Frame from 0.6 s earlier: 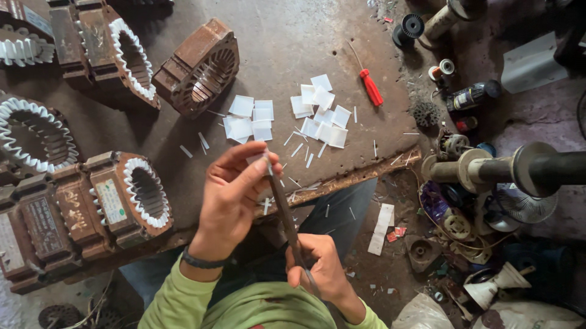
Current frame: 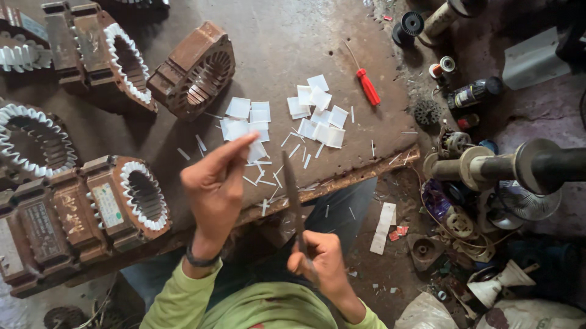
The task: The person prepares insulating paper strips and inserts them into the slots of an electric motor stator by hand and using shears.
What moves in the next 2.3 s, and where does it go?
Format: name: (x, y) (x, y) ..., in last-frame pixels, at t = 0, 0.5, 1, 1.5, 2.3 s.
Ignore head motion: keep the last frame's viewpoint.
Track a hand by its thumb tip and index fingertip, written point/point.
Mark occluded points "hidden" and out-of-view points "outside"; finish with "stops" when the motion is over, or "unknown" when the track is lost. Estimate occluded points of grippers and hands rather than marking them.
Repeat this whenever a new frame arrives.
large metal shears: (298, 218) (321, 214) (328, 209) (326, 209) (304, 221)
white insulating paper piece: (309, 129) (309, 129) (303, 128) (294, 171) (268, 161)
left hand: (246, 156)/(252, 138) (264, 146)/(277, 121) (280, 145)/(296, 125) (292, 193)/(285, 171) (259, 159)/(265, 147)
right hand: (287, 254)/(299, 261) (309, 241)/(314, 252) (315, 236)/(317, 245) (311, 235)/(315, 245) (296, 269)/(304, 259)

